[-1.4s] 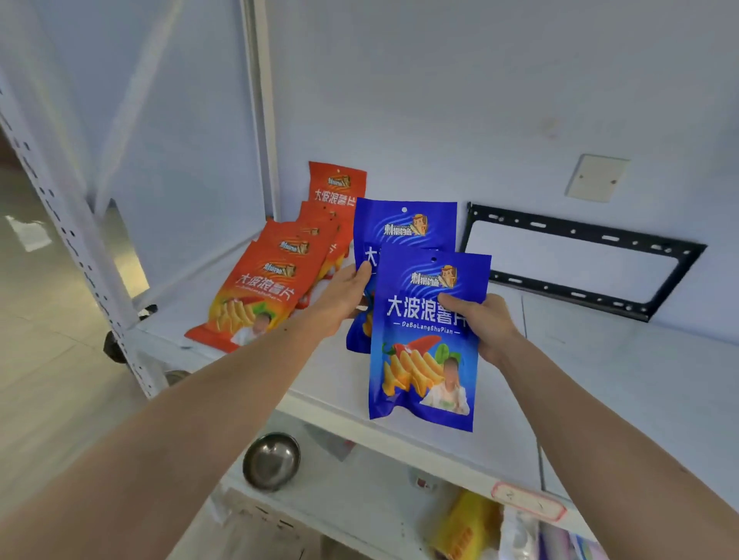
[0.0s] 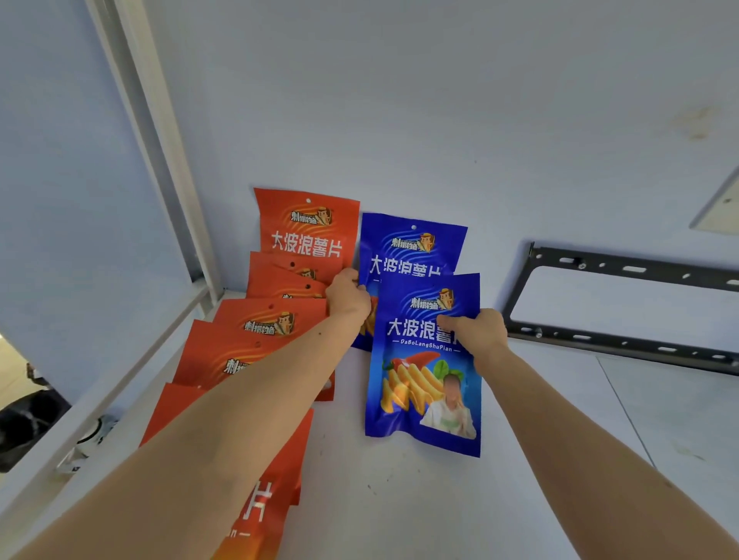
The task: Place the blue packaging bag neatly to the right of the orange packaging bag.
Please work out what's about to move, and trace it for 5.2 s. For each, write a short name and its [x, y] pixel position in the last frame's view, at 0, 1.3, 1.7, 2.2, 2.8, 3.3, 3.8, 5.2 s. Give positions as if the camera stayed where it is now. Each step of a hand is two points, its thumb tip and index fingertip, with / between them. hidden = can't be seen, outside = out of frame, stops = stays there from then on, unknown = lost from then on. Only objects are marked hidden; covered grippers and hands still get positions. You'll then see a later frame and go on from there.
blue chip bag: [404, 270] [413, 235] stops
blue chip bag: [425, 360] [407, 326] [408, 324] [405, 324] [406, 298] stops
left hand: [357, 285]/[360, 280] [417, 366]/[398, 302] [421, 366]/[407, 302] [426, 388]/[419, 323] outside/[726, 551] outside outside outside
right hand: [435, 313]/[453, 316] [415, 290]/[435, 293] [443, 302]/[466, 302] [473, 364]/[485, 355] outside unknown

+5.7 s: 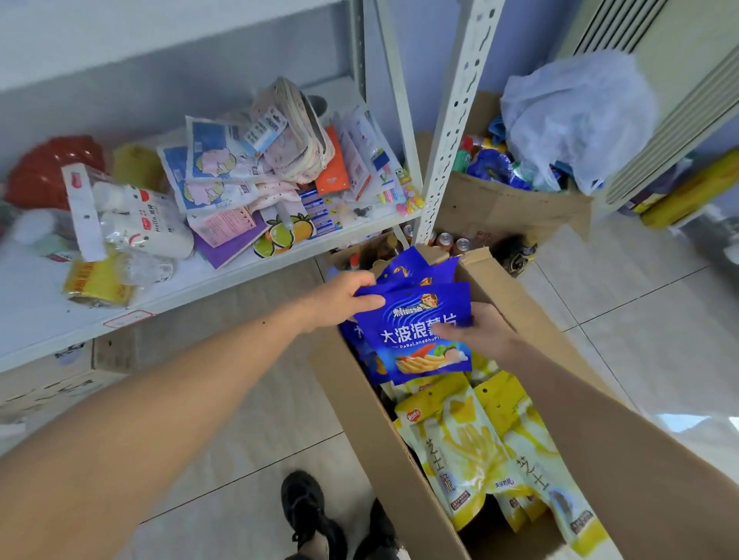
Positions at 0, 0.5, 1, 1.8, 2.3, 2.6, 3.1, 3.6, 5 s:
pair of blue chip bags: [416, 330] [365, 215] outside outside outside outside outside outside outside
left hand: [385, 300]/[374, 301] [267, 96]/[269, 85] outside unknown
right hand: [430, 328]/[436, 318] [385, 209]/[393, 198] outside unknown

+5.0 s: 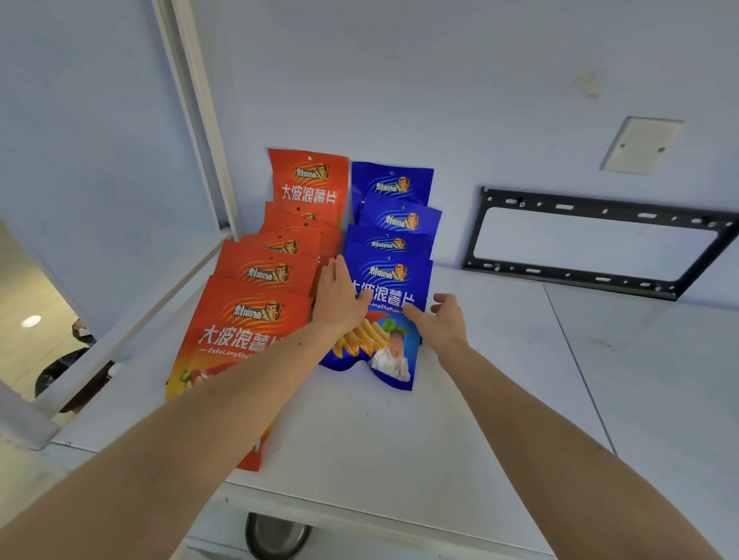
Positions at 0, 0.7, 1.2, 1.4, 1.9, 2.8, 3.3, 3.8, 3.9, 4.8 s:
pair of blue chip bags: [381, 312] [388, 249] stops
left hand: [369, 290]/[336, 256] [507, 370]/[505, 336] outside outside outside outside outside outside outside outside
right hand: [405, 302]/[433, 298] [598, 416]/[607, 401] outside outside outside outside outside outside outside outside

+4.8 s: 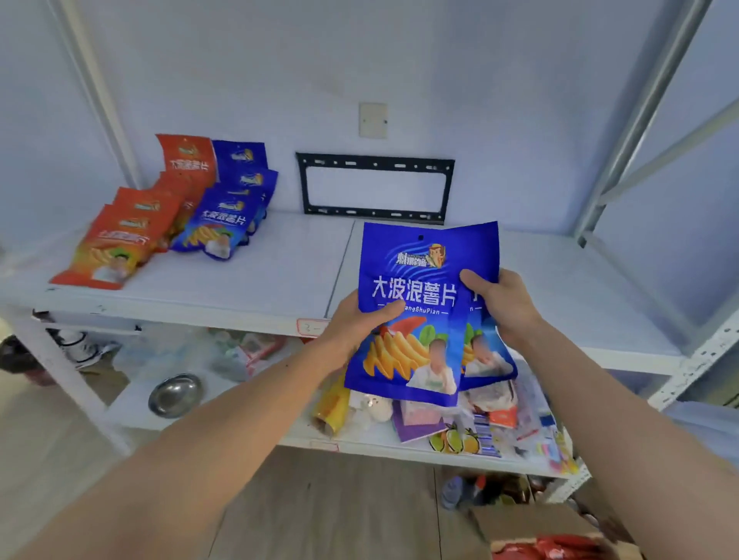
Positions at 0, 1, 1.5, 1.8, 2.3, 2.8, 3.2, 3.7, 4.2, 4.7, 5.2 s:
blue chip bag: [485, 312] [223, 213] [196, 209] [183, 182] [159, 181] stops
blue chip bag: [411, 314] [192, 227] [183, 240] [186, 245] [182, 266] [186, 272] [191, 259] [193, 255] [192, 254] [188, 254] [178, 247]
left hand: [404, 302]/[394, 295] [192, 220]/[188, 220] [187, 235]/[181, 234] [192, 240]/[187, 239] [188, 245]/[177, 239] [198, 243]/[183, 235] [200, 239]/[191, 220] [205, 239]/[194, 225] [205, 240]/[195, 223] [203, 240]/[198, 224] [216, 236]/[215, 218]
right hand: [459, 271]/[460, 277] [247, 203]/[244, 212] [237, 210]/[233, 221] [218, 215]/[240, 230] [204, 226]/[235, 242] [218, 232]/[238, 244] [217, 222]/[236, 234] [230, 224]/[239, 237] [229, 222]/[232, 242] [215, 222]/[232, 239] [249, 235]/[258, 244]

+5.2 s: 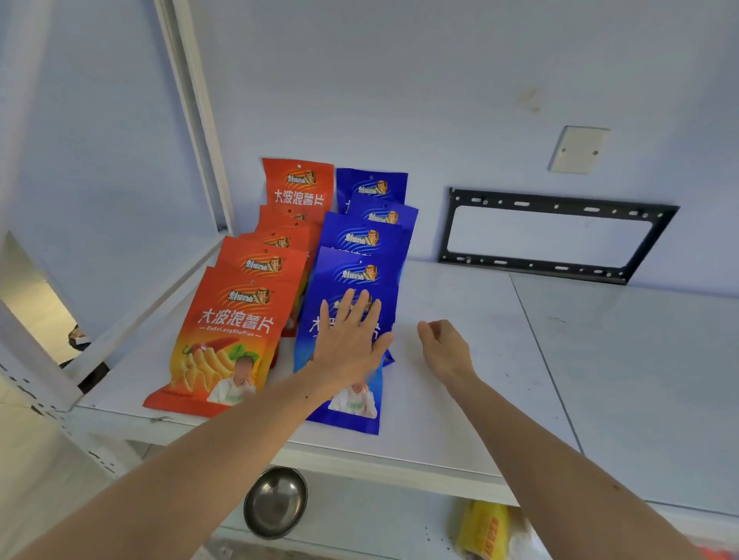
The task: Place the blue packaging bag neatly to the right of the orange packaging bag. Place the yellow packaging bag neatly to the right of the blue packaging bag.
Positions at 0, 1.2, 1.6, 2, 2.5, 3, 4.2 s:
left hand: [388, 329]/[375, 295] outside outside outside outside outside outside
right hand: [424, 322]/[426, 329] outside outside outside outside outside outside

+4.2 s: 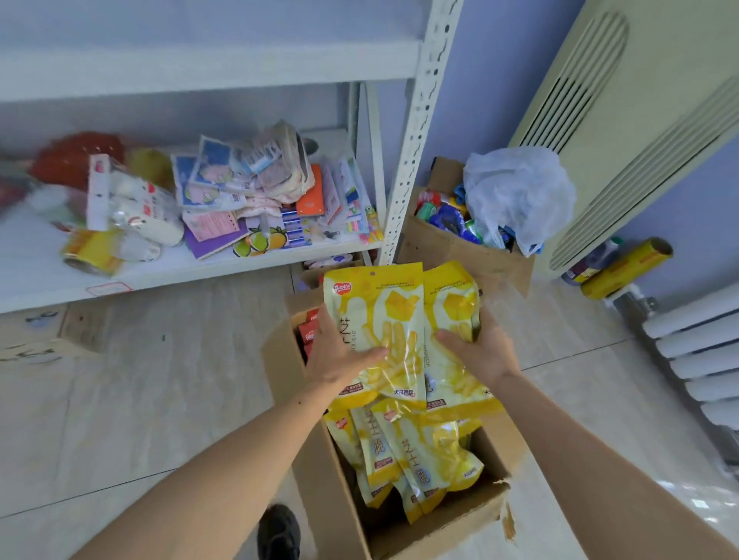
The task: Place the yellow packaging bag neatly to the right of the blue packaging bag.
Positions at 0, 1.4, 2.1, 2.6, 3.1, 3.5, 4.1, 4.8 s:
yellow snack bag: [454, 341] outside outside outside outside stops
yellow snack bag: [375, 335] outside outside outside outside outside outside outside
left hand: [396, 350]/[339, 304] outside outside outside outside outside outside outside
right hand: [438, 329]/[459, 317] outside outside outside outside outside outside outside

